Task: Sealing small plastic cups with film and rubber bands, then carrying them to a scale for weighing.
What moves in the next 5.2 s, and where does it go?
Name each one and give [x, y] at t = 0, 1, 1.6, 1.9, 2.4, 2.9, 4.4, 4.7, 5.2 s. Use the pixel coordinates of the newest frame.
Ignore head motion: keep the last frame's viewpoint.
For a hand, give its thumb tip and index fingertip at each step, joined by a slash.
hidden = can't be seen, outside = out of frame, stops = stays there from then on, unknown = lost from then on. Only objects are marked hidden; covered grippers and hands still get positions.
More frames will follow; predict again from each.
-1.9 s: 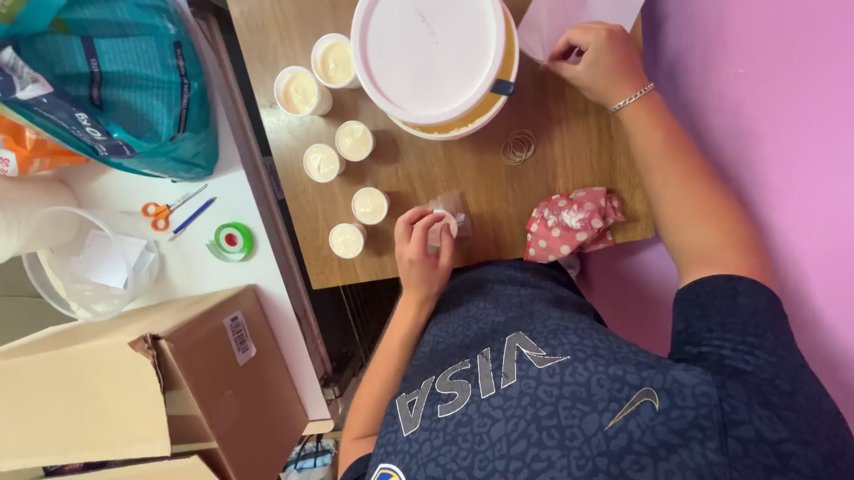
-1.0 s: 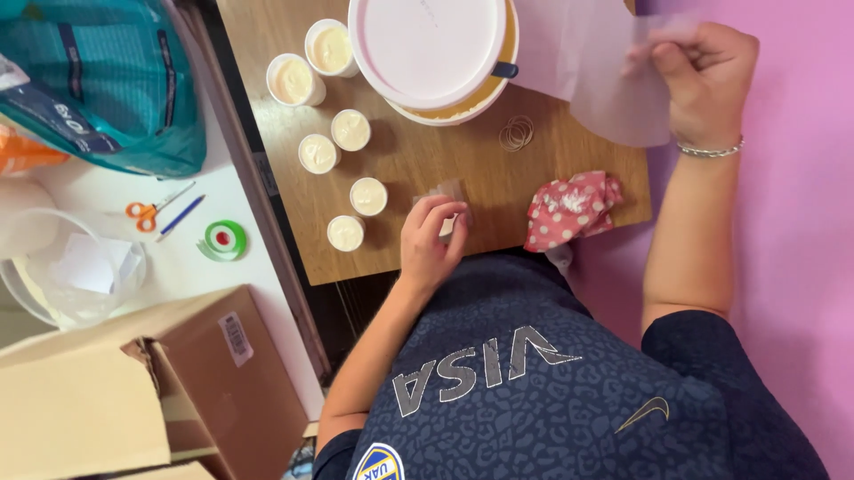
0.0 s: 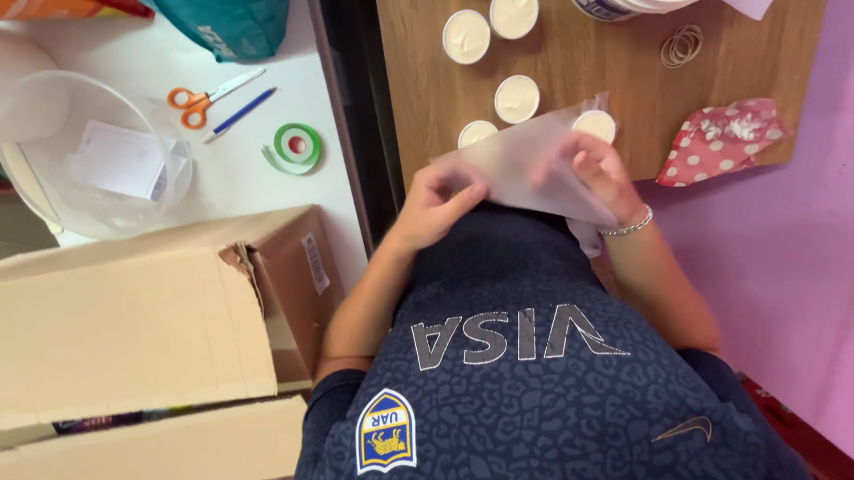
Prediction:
translucent plastic film sheet: [524, 164] [366, 210] [433, 128] [443, 128] [440, 142] [442, 150] [439, 140] [448, 122] [472, 116]
left hand: [489, 185]/[487, 184] [393, 196]/[406, 194] [414, 134]/[417, 133] [415, 132]/[417, 130] [414, 139]/[418, 132] [405, 132]/[407, 115] [402, 128]/[389, 116] [454, 138]/[438, 116] [459, 134]/[450, 118]
right hand: [575, 151]/[548, 157] [495, 140]/[480, 126] [479, 150]/[485, 131] [495, 128]/[489, 128] [498, 135]/[492, 130] [492, 135]/[491, 131] [489, 136]/[483, 128] [522, 154]/[513, 145] [511, 143]/[502, 102]

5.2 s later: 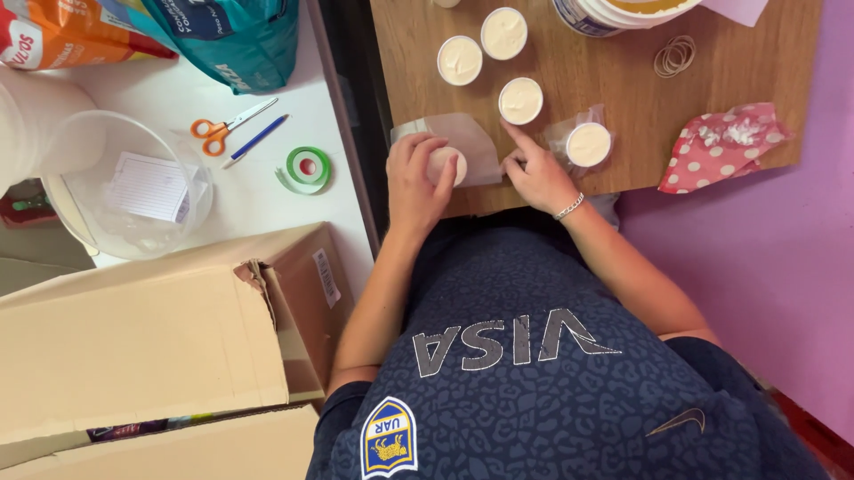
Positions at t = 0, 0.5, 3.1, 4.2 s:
translucent plastic film sheet: [450, 151] [469, 161] [456, 147] [456, 147]
left hand: [455, 157]/[445, 143] [459, 118]/[460, 111] [744, 69]/[732, 63] [469, 175]/[473, 169]
right hand: [508, 162]/[498, 124] [544, 158]/[540, 162] unknown

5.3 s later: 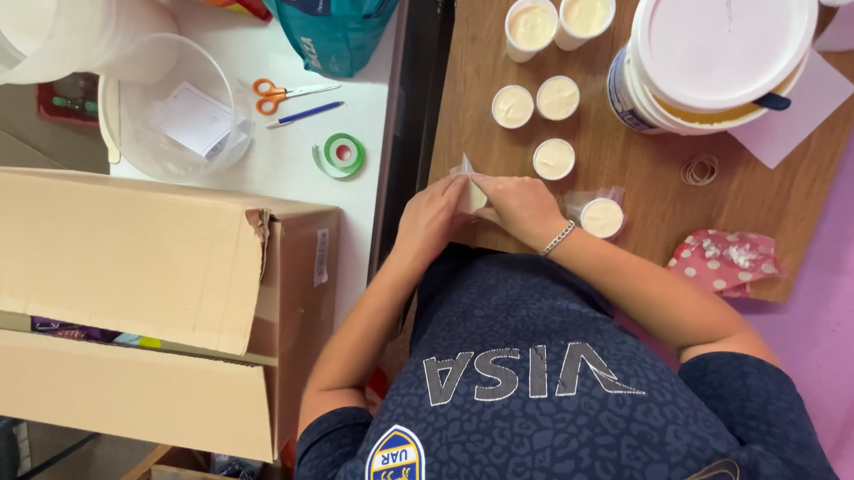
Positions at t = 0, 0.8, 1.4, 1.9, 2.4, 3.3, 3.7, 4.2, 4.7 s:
small plastic cup of cream: [471, 195] [476, 179] [482, 166] [483, 166] [492, 165] [517, 181] [522, 180] [517, 179] [511, 183]
translucent plastic film sheet: [468, 189] [477, 176] [483, 163] [484, 163] [496, 161] [522, 178] [528, 177] [524, 176] [518, 181]
left hand: [469, 217]/[467, 174] [481, 196]/[466, 161] [482, 186]/[467, 148] [491, 187]/[464, 140] [509, 178]/[496, 136] [538, 179]/[529, 153] [542, 172]/[536, 149] [535, 167]/[533, 144] [517, 167]/[516, 148]
right hand: [479, 215]/[475, 180] [494, 196]/[495, 164] [484, 205]/[508, 154] [571, 231]/[566, 201] [788, 151]/[790, 136] [724, 114]/[726, 116] [775, 99]/[769, 105] [778, 105]/[770, 113] [820, 97]/[814, 101]

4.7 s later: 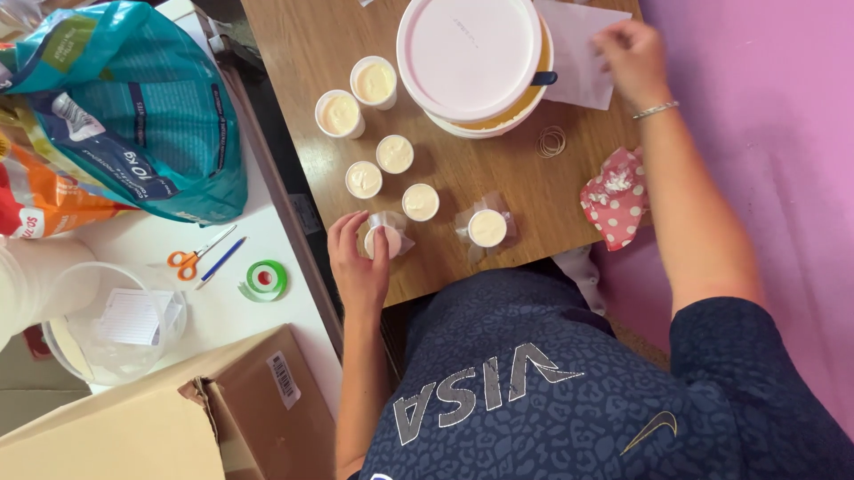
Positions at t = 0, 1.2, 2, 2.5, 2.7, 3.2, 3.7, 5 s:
small plastic cup of cream: [487, 228] [485, 233] [520, 180] stops
small plastic cup of cream: [420, 201] [420, 201] [420, 201] [437, 211] [445, 232] stops
translucent plastic film sheet: [582, 53] [406, 290] [344, 297] [345, 299] [375, 277] [440, 256] [448, 244] [431, 225]
left hand: [376, 228]/[367, 214] [395, 316]/[385, 313] [335, 314]/[326, 314] [339, 303]/[330, 305] [369, 274]/[358, 279] [434, 246]/[415, 255] [421, 240]/[420, 234] [427, 256]/[414, 223]
right hand: [599, 35]/[597, 39] [475, 225]/[468, 186] [463, 228]/[463, 157] [442, 232]/[452, 163] [461, 252]/[457, 190] [488, 242]/[480, 241] [486, 202]/[484, 202] [477, 230]/[463, 193]

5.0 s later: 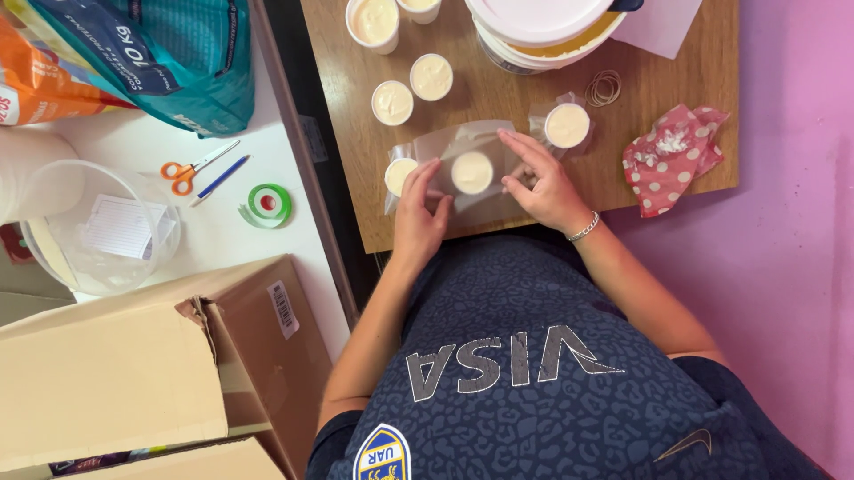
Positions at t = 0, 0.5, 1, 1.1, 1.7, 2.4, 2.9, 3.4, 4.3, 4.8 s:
thin tan rubber band: hidden hidden hidden hidden hidden [604, 124] [521, 193] [497, 197] [465, 156] hidden
left hand: [450, 201]/[442, 164] [449, 199]/[442, 161] [452, 207]/[442, 164] [451, 209]/[435, 164] [480, 203]/[478, 172] [484, 189]/[482, 166] [520, 196]/[522, 167] [475, 197]/[461, 201] [461, 195]/[452, 177] [466, 197]/[457, 169]
right hand: [507, 180]/[500, 136] [507, 178]/[500, 133] [502, 186]/[504, 135] [515, 185]/[512, 145] [605, 109]/[605, 100] [604, 123]/[601, 114] [534, 197]/[528, 195] [507, 194]/[526, 179] [489, 190]/[484, 161] [484, 195]/[478, 157]

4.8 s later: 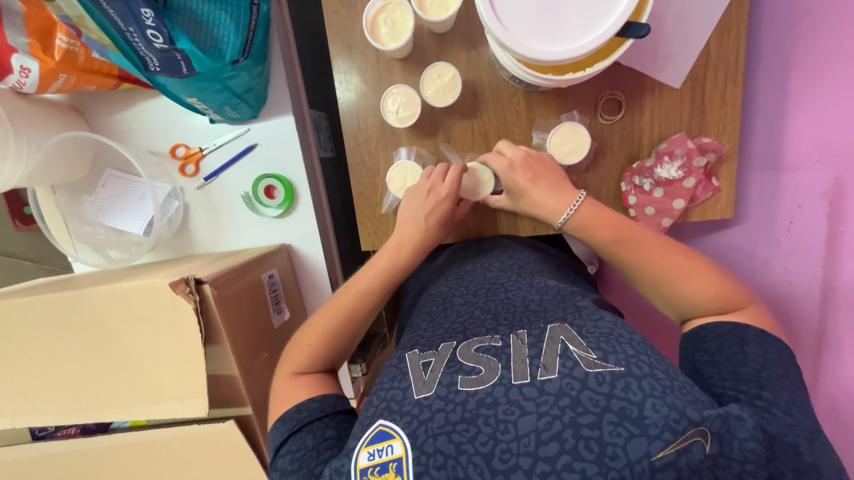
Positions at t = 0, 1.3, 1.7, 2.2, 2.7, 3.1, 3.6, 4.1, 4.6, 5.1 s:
small plastic cup of cream: [475, 181] [512, 170] [515, 168] [507, 160] [507, 162] [507, 162] [507, 162] [507, 162] hidden hidden
small plastic cup of cream: [400, 105] [400, 105] [400, 105] [400, 105] [410, 110] [402, 110] [370, 154] [374, 326] outside outside
small plastic cup of cream: [440, 84] [440, 84] [440, 84] [440, 84] [445, 91] [435, 91] [462, 123] [423, 279] [373, 469] outside
translucent plastic film sheet: [471, 176] [501, 166] [502, 162] [498, 160] [502, 163] [502, 163] [502, 163] [502, 163] hidden hidden
left hand: [467, 204]/[461, 175] [474, 174]/[468, 166] [472, 175]/[467, 172] [405, 142]/[349, 90] [425, 134]/[401, 94] [418, 132]/[395, 93] [399, 179]/[359, 132] [405, 322]/[352, 309] outside outside
right hand: [485, 203]/[483, 166] [504, 194]/[508, 150] [507, 194]/[512, 149] [496, 182]/[492, 117] [457, 117]/[431, 38] [434, 120]/[427, 34] [460, 159]/[498, 48] [441, 298]/[389, 222] [403, 467]/[314, 465] outside

